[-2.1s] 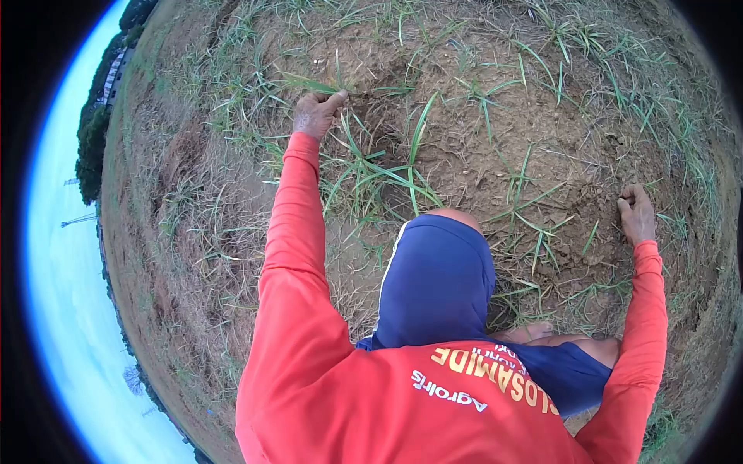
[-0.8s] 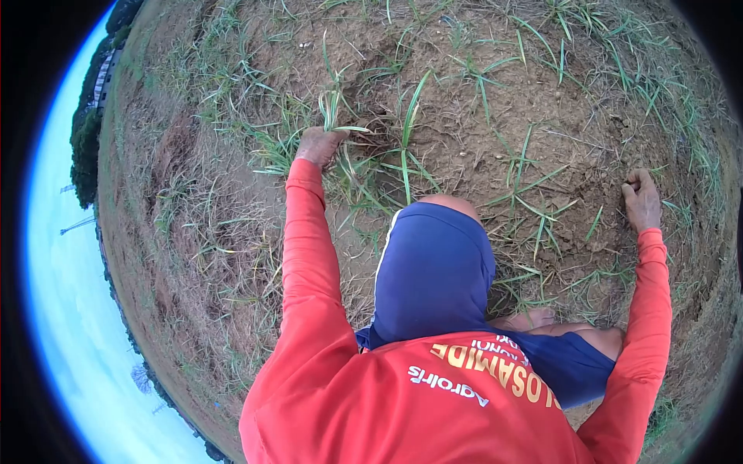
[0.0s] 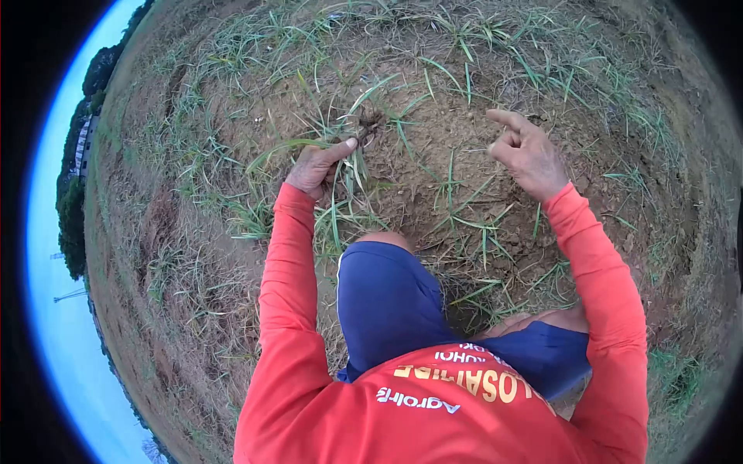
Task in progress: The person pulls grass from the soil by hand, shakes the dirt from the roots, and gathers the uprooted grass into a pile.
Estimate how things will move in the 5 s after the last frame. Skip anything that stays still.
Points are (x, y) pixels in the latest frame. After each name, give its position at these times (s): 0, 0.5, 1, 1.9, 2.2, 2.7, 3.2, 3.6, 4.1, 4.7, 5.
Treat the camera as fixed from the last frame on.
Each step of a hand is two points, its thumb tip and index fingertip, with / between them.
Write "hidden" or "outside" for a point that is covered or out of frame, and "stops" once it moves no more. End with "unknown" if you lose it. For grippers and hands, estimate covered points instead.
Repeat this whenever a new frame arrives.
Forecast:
grass clump with muddy roots: (344, 144) (403, 124) (233, 177) hidden hidden hidden hidden hidden hidden hidden hidden
left hand: (356, 136)/(353, 142) (425, 142)/(421, 140) (243, 168)/(249, 181) (289, 165)/(280, 153) (291, 166)/(285, 157) (292, 163)/(290, 166) (297, 155)/(294, 161) (275, 137)/(279, 144) (347, 191)/(342, 205) (354, 203)/(351, 212) (345, 196)/(345, 207)
right hand: (498, 152)/(492, 121) (477, 145)/(483, 97) (532, 160)/(528, 144) (546, 175)/(551, 144) (547, 177)/(550, 144) stops

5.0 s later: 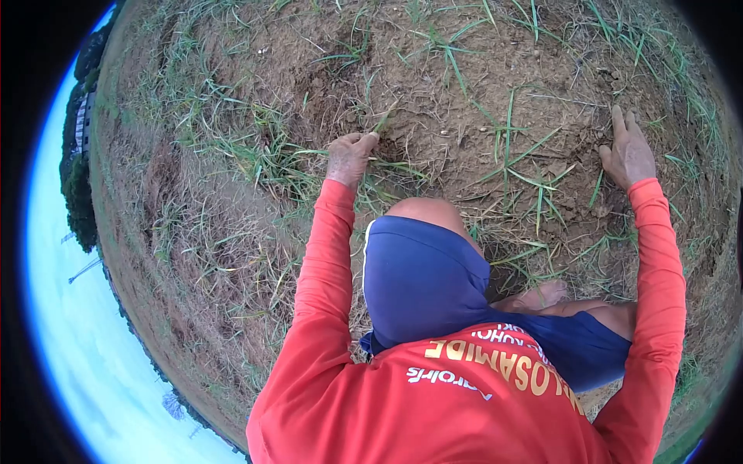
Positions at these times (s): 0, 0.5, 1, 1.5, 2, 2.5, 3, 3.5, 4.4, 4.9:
long-bladed grass clump: (371, 144) (350, 158) stops
small dark green grass tuft: (353, 55) (353, 55) (353, 55) (353, 55) (365, 16) (358, 10) (317, 16) hidden hidden hidden
left hand: (375, 135)/(375, 148) (324, 119)/(321, 125) (320, 148)/(318, 150) (281, 118)/(259, 108) (380, 7)/(366, 9) (373, 13)/(361, 13) (333, 16)/(324, 16) (364, 61)/(352, 57) (327, 46)/(320, 48) (252, 45)/(256, 43)

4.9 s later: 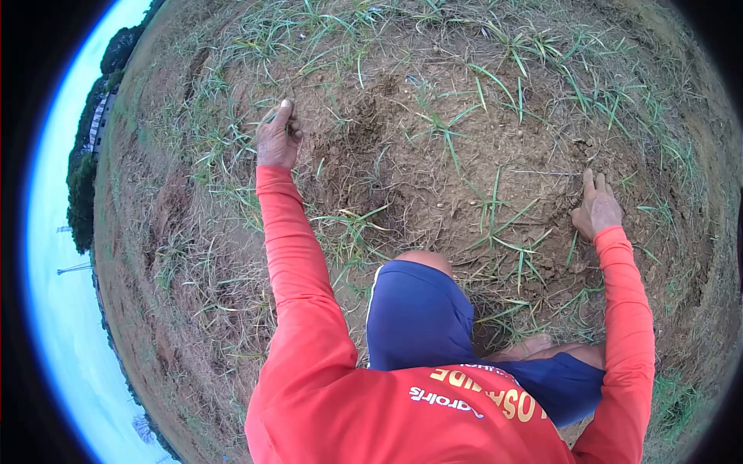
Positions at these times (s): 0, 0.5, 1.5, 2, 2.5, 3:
spreading green grass bunch: (443, 128) (443, 128) (440, 126) (438, 128) (441, 130) (410, 104)
left hand: (287, 110)/(290, 109) (371, 124)/(363, 126) (444, 136)/(436, 120) (443, 137)/(436, 131) (451, 138)/(441, 139) (409, 109)/(403, 112)

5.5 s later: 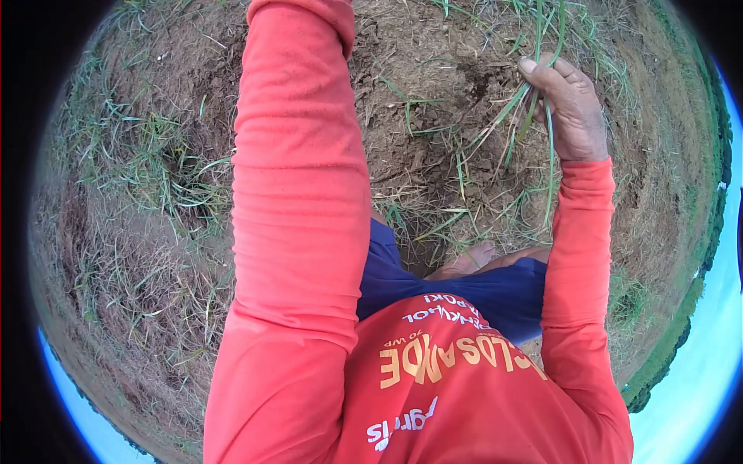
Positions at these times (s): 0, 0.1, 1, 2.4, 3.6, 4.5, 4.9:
spreading green grass bunch: hidden hidden (489, 10) (515, 20) (560, 106) (551, 91) (553, 92)

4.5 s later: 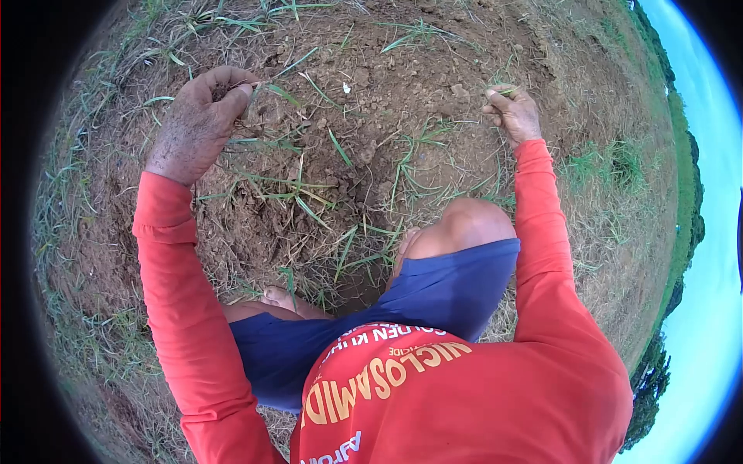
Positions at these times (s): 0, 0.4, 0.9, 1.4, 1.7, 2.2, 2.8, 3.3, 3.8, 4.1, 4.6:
spreading green grass bunch: (255, 107) (257, 106) (253, 101) (256, 101) (239, 105) (242, 104) (242, 102) (232, 111) (232, 108) (228, 112) (205, 119)
small wispy grass tuft: (406, 157) (406, 157) (406, 157) (406, 157) (406, 157) (406, 157) (406, 157) (406, 157) (406, 157) (389, 168) (389, 162)
left hand: (247, 88)/(251, 85) (252, 90)/(255, 85) (241, 87)/(245, 83) (245, 88)/(247, 83) (232, 88)/(237, 86) (233, 86)/(237, 84) (233, 87)/(237, 81) (220, 92)/(223, 90) (223, 91)/(226, 87) (219, 94)/(223, 88) (194, 97)/(200, 88)
right hand: (490, 93)/(490, 89) (447, 112)/(456, 102) (465, 92)/(462, 88) (493, 85)/(483, 78) (453, 126)/(454, 118) (438, 126)/(441, 121) (454, 132)/(458, 120) (420, 148)/(428, 147) (451, 129)/(455, 127) (407, 170)/(407, 156) (406, 161)/(409, 157)

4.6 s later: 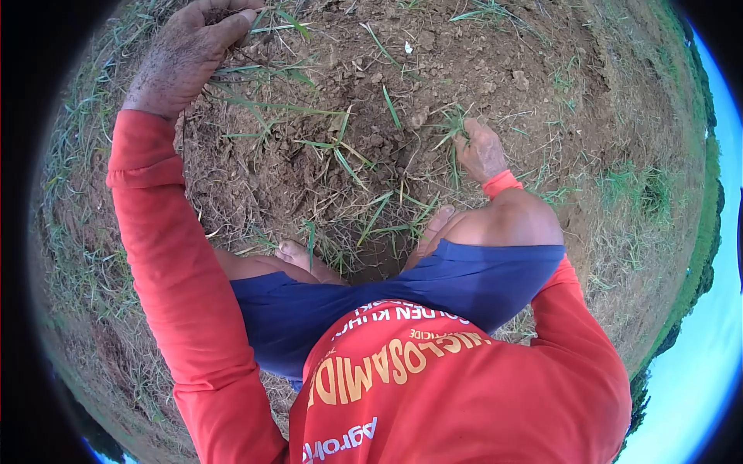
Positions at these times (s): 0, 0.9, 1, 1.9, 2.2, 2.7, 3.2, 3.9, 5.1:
spreading green grass bunch: (255, 44) (269, 32) (275, 31) (136, 60) (137, 54) hidden (58, 141) (63, 146) (76, 119)
small wispy grass tuft: (455, 128) (522, 67) (525, 58) hidden hidden hidden hidden hidden hidden
left hand: (248, 18)/(255, 12) (265, 5)/(266, 9) (278, 8)/(280, 11) (142, 7)/(154, 13) (139, 6)/(156, 19) unknown
right hand: (457, 135)/(461, 131) (510, 73)/(507, 67) (518, 65)/(509, 59) outside (199, 46)/(205, 41) outside outside outside unknown

